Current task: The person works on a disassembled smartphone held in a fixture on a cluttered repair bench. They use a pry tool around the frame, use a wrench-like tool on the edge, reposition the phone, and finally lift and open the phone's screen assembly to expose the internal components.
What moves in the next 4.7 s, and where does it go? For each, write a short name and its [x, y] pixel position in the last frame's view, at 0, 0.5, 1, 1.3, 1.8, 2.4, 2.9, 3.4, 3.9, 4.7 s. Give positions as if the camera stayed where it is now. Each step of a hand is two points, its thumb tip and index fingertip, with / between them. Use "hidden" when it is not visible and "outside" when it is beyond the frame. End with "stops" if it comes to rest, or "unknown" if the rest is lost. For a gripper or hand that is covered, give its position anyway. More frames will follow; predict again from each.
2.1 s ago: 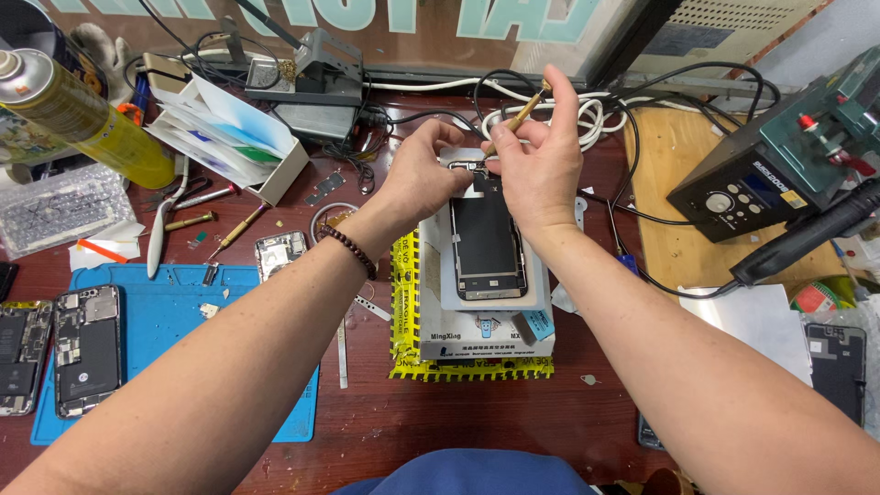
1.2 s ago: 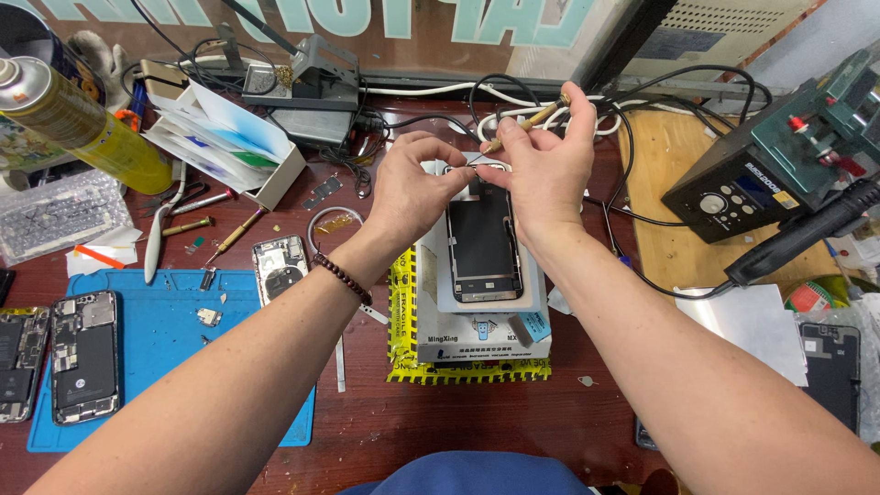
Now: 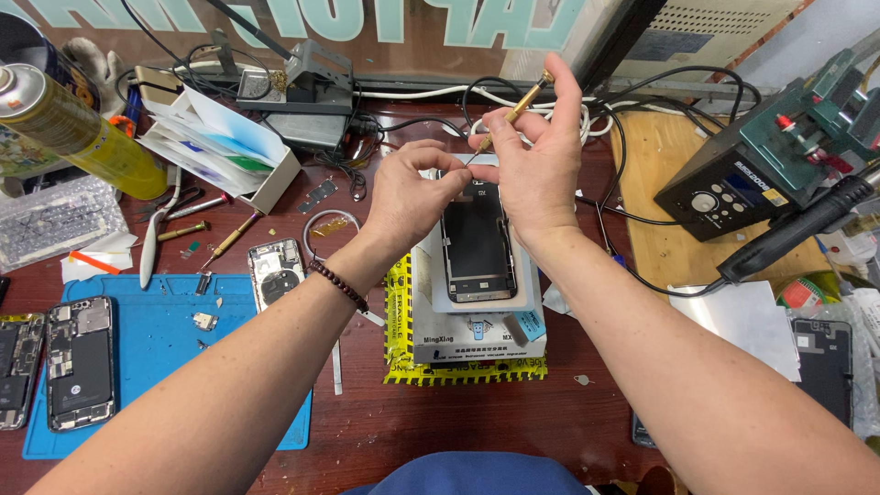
left hand: [466, 178]/[459, 172] [466, 174]/[458, 170] [469, 174]/[458, 169] [468, 175]/[457, 174] [469, 174]/[458, 172] [469, 174]/[457, 173] [442, 174]/[437, 156] [448, 175]/[427, 154] [448, 176]/[427, 156] [458, 165]/[449, 160]
right hand: [490, 118]/[549, 59] [494, 118]/[555, 60] [494, 119]/[555, 59] [496, 121]/[554, 61] [499, 120]/[556, 64] [497, 121]/[557, 64] [499, 115]/[559, 63] [490, 129]/[545, 79] [491, 128]/[543, 80] [502, 111]/[561, 66]

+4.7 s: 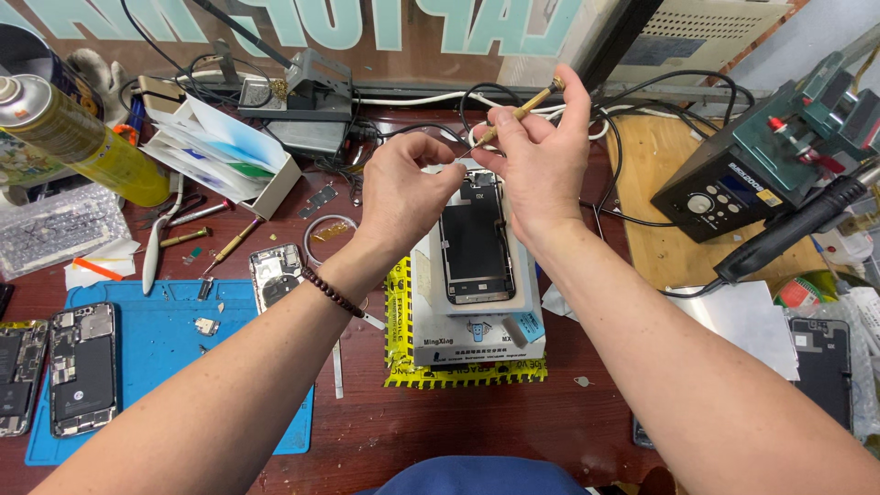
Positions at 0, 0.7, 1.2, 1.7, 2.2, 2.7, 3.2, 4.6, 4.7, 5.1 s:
gold precision screwdriver: [520, 113] [533, 129] [531, 131] [520, 133] [512, 132] [510, 133] [509, 133] [474, 131] [474, 130] [467, 132]
left hand: [455, 169]/[446, 164] [450, 184]/[458, 174] [450, 185]/[459, 176] [451, 184]/[454, 170] [448, 175]/[436, 138] [449, 175]/[437, 140] [448, 175]/[436, 141] [454, 174]/[437, 143] [454, 176]/[435, 147] [437, 155]/[432, 155]
right hand: [497, 115]/[554, 71] [519, 125]/[573, 91] [516, 128]/[568, 91] [503, 134]/[553, 91] [495, 134]/[542, 92] [494, 137]/[543, 92] [493, 138]/[541, 91] [461, 150]/[482, 82] [464, 149]/[478, 87] [463, 133]/[464, 91]

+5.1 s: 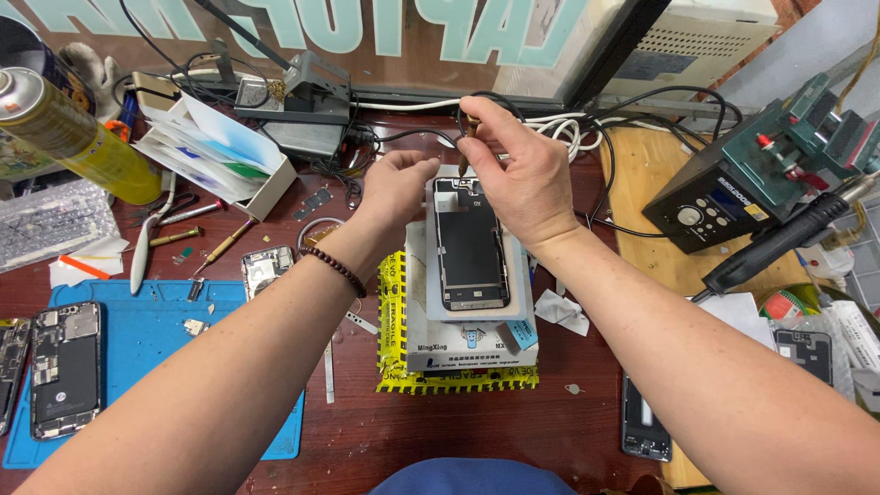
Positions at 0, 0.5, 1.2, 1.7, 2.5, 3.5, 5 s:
gold precision screwdriver: [467, 142] [470, 142] [464, 156] [471, 153] [467, 155] [560, 186] [595, 233]
black phone screen assembly: [469, 243] [469, 243] [469, 243] [469, 243] [469, 243] [469, 243] [520, 202]
left hand: [435, 162]/[430, 162] [446, 195]/[432, 185] [448, 197]/[438, 188] [448, 197]/[436, 188] [447, 196]/[435, 187] [435, 212]/[420, 209] [497, 208]/[496, 204]
right hand: [463, 142]/[466, 101] [469, 150]/[471, 99] [469, 148]/[461, 118] [460, 151]/[470, 122] [472, 144]/[465, 107] [586, 168]/[584, 146] [542, 235]/[537, 222]

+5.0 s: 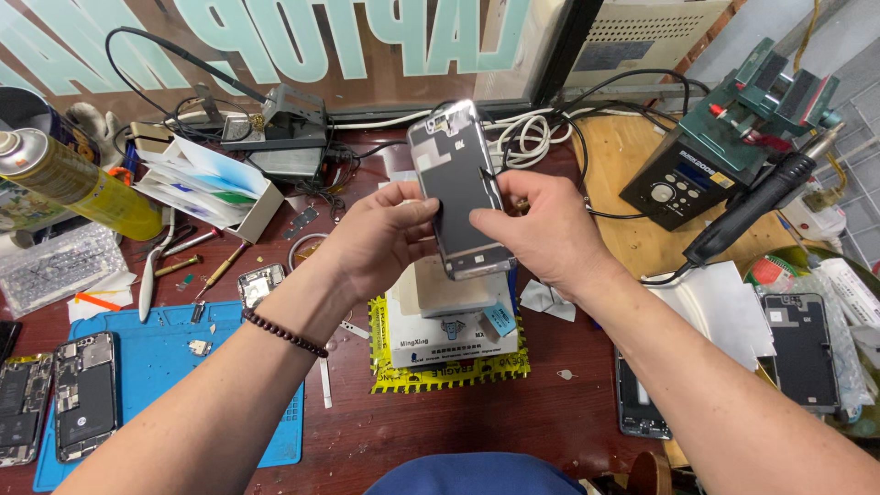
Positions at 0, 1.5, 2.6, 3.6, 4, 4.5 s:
gold precision screwdriver: [523, 208] hidden [529, 289] [534, 269] [526, 251] [519, 272]
black phone screen assembly: [461, 190] [446, 196] [446, 220] [458, 212] [451, 212] [445, 224]
left hand: [435, 197]/[435, 193] [426, 130]/[434, 138] [422, 164]/[434, 142] [430, 145]/[429, 137] [433, 150]/[429, 143] [432, 152]/[425, 156]
right hand: [473, 215]/[472, 205] [437, 213]/[453, 208] [474, 202]/[459, 209] [483, 211]/[465, 196] [475, 222]/[463, 212] [469, 223]/[457, 223]

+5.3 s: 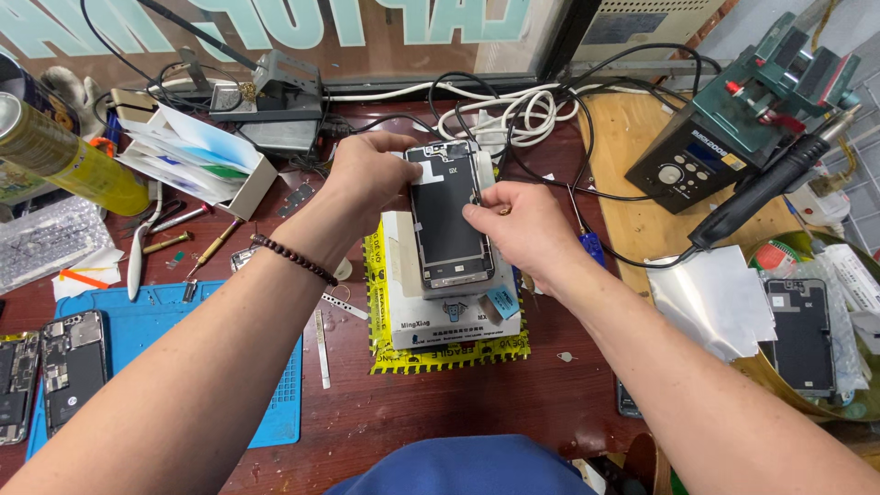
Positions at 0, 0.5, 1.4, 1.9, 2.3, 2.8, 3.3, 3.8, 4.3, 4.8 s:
gold precision screwdriver: [533, 251] [533, 249] [470, 142] [446, 138] [443, 139] [444, 146] [453, 138] [478, 137] [488, 149] [509, 139]
left hand: [419, 170]/[417, 145] [415, 184]/[405, 163] [436, 168]/[406, 133] [436, 169]/[408, 136] [439, 168]/[410, 135] [435, 170]/[406, 134] [435, 170]/[405, 138] [410, 175]/[404, 147] [434, 192]/[428, 179] [419, 196]/[417, 188]
right hand: [463, 208]/[465, 210] [499, 194]/[497, 192] [462, 132]/[466, 112] [437, 139]/[450, 125] [432, 148]/[442, 126] [436, 134]/[427, 119] [442, 135]/[432, 120] [467, 132]/[465, 112] [479, 144]/[482, 124] [500, 131]/[507, 110]

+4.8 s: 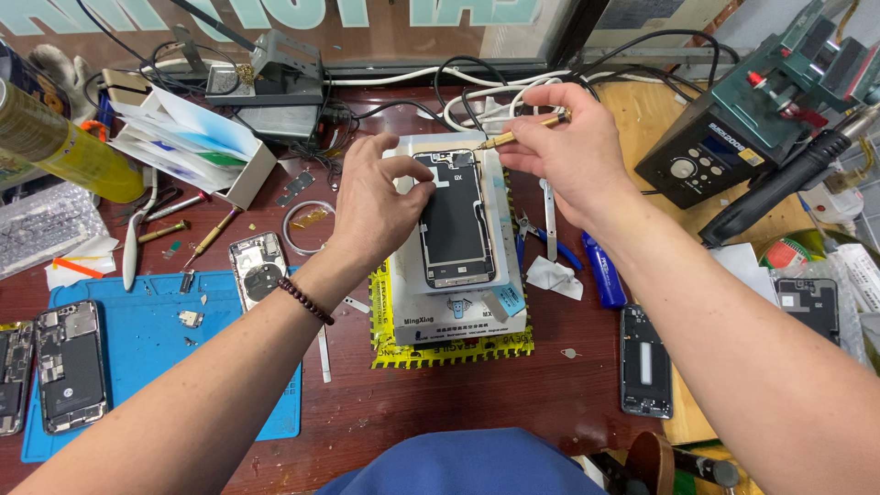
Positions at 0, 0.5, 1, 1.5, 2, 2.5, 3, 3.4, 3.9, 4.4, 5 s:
gold precision screwdriver: [524, 131] [537, 125] [546, 125] [579, 132] [610, 196] [644, 203] [644, 204] [606, 174] [500, 132] [489, 133] [487, 132]
left hand: [426, 189]/[425, 180] [380, 186]/[375, 183] [383, 202]/[381, 199] [390, 133]/[388, 136] [493, 140]/[487, 128] [492, 169]/[481, 149] [505, 155]/[488, 150] [469, 85]/[460, 89] [426, 154]/[398, 136] [426, 163]/[395, 134] [437, 157]/[391, 121]
right hand: [515, 122]/[522, 98] [529, 115]/[538, 89] [548, 110]/[556, 91] [598, 112]/[610, 78] [608, 157]/[606, 124] [643, 165]/[638, 139] [644, 166]/[639, 139] [620, 113]/[594, 129] [463, 157]/[479, 153] [455, 159]/[475, 153] [457, 153]/[472, 152]

